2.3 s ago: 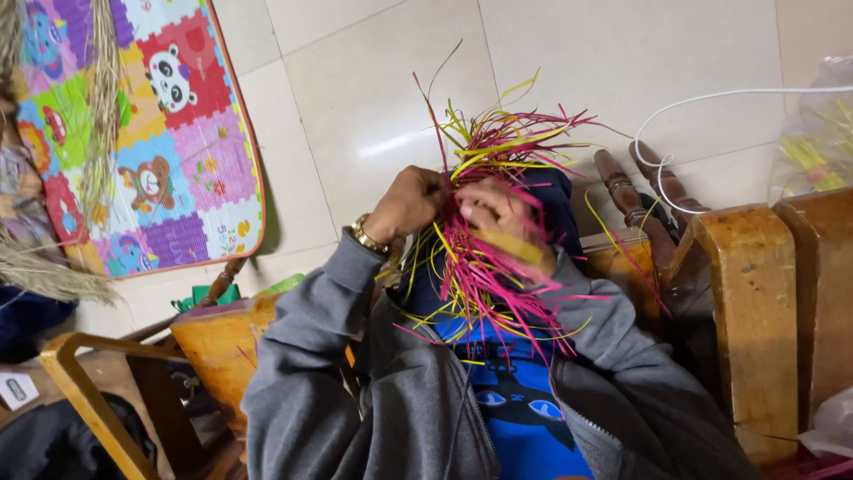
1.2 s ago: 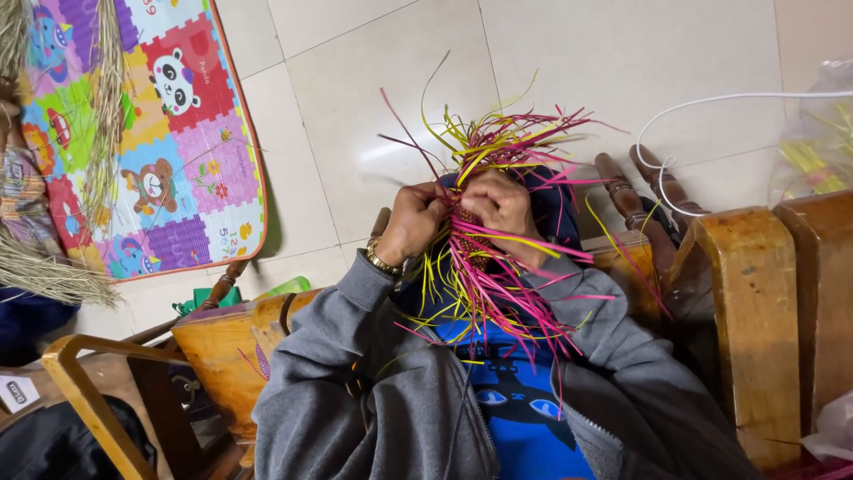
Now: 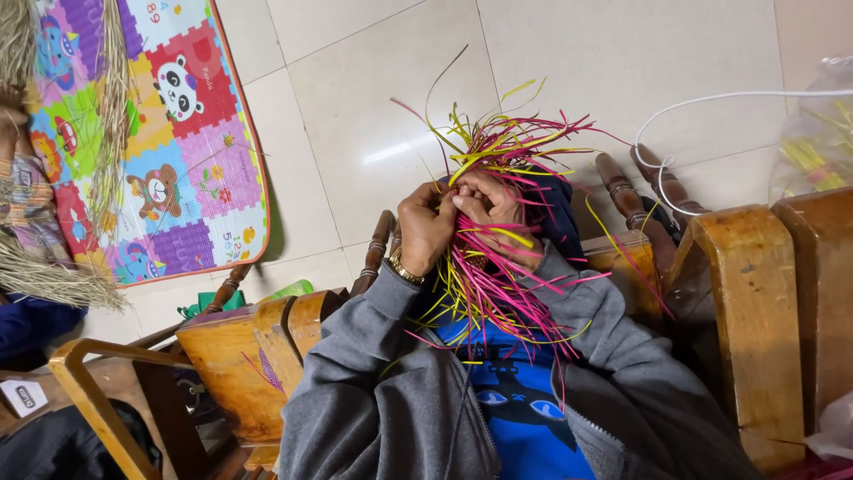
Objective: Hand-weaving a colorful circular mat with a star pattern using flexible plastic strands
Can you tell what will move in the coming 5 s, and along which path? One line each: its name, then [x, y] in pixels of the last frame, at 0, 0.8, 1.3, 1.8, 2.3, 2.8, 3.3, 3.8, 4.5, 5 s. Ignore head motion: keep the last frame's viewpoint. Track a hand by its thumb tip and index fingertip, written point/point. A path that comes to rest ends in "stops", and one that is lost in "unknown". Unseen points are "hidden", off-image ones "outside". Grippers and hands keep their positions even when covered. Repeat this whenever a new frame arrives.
pink woven mat with yellow star and loose strands: [477, 208] [473, 209] [478, 208] [474, 207] [479, 208] [479, 206] [480, 204] [481, 205] [430, 250] [433, 247]
left hand: [452, 195]/[453, 189] [448, 198]/[454, 191] [454, 198]/[451, 190] [439, 193]/[446, 195] [456, 194]/[455, 185] [454, 192]/[455, 189] [463, 188]/[463, 191] [458, 186]/[462, 192] [378, 256]/[384, 255] [392, 268]/[384, 261]
right hand: [457, 195]/[455, 184] [446, 203]/[438, 191] [459, 190]/[448, 188] [460, 198]/[462, 193] [452, 197]/[449, 195] [457, 185]/[454, 182] [466, 212]/[465, 199] [469, 221]/[468, 210] [465, 250]/[470, 227] [430, 304]/[417, 273]

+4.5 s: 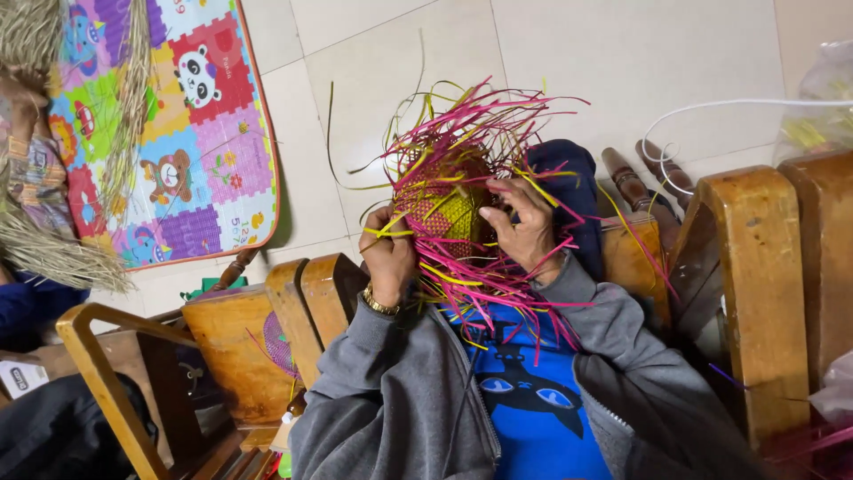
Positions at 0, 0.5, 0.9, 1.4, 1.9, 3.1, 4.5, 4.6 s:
pink woven mat with yellow star and loose strands: [446, 207] [449, 207] [469, 208] [415, 226] [401, 207] [482, 224] [463, 258] [461, 258]
left hand: [396, 213]/[400, 214] [408, 227]/[400, 222] [434, 243]/[429, 228] [371, 244]/[360, 235] [383, 271]/[372, 259] [493, 300]/[500, 294] [456, 305]/[427, 251] [456, 302]/[431, 254]
right hand: [481, 206]/[487, 181] [443, 262]/[433, 231] [447, 252]/[445, 220] [573, 230]/[576, 225] [584, 238]/[590, 230] [596, 230]/[593, 239] [466, 283]/[492, 229] [466, 280]/[490, 228]

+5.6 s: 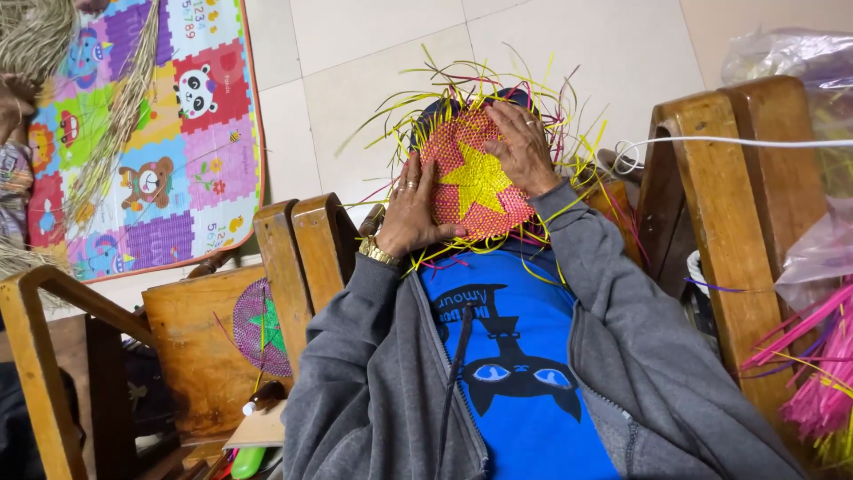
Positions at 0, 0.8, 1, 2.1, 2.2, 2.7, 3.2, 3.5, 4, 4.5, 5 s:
right hand: [484, 146]/[487, 107] [492, 141]/[495, 113] [501, 135]/[495, 112] [500, 137]/[490, 128] [497, 140]/[484, 130] [499, 130]/[493, 112] [497, 130]/[493, 113] stops

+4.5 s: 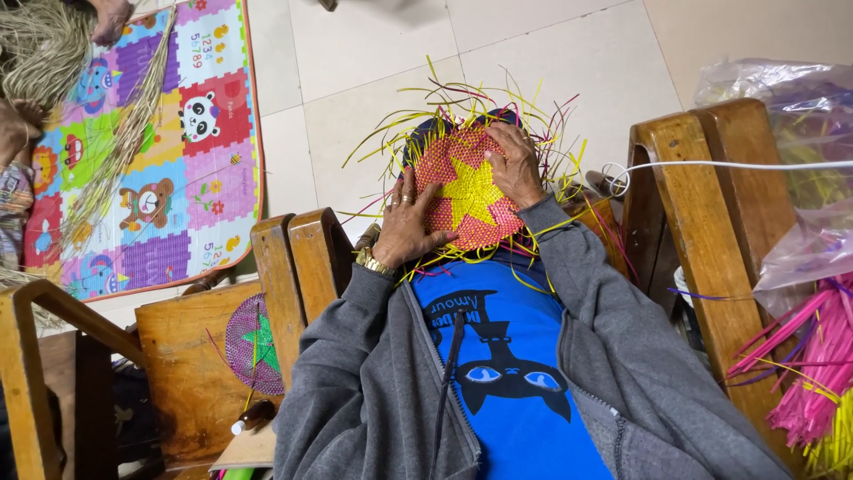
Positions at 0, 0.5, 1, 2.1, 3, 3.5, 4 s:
left hand: [459, 240]/[438, 183] [459, 242]/[439, 186] [459, 242]/[439, 186] [453, 211]/[427, 170] [460, 201]/[427, 157] [457, 201]/[404, 150] [458, 204]/[421, 155]
right hand: [486, 153]/[483, 132] [486, 154]/[483, 134] [485, 154]/[483, 134] [482, 153]/[480, 131] [482, 152]/[481, 131] [481, 154]/[479, 132] [457, 154]/[466, 124]

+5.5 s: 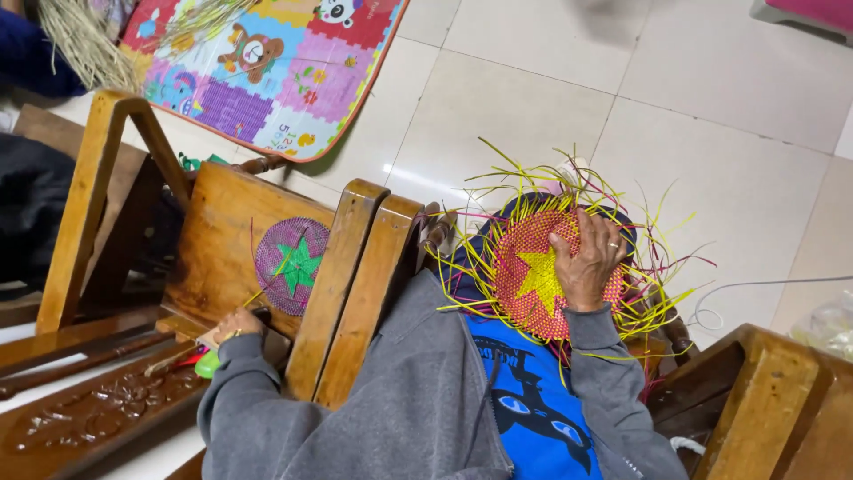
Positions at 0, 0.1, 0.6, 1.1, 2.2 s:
pink woven mat with yellow star and loose strands: [546, 275] [545, 273] [543, 274] [567, 258] [567, 258]
small brown bottle with white cap: [257, 316] [260, 315] [254, 255] [538, 302] [610, 342]
left hand: [250, 315]/[246, 316] [251, 313]/[246, 314] [253, 258]/[242, 261] [548, 304]/[549, 290] [470, 313]/[465, 309]
right hand: [549, 235]/[578, 212] [547, 234]/[577, 208] [544, 234]/[574, 209] [510, 305]/[530, 259] [573, 349]/[588, 325]

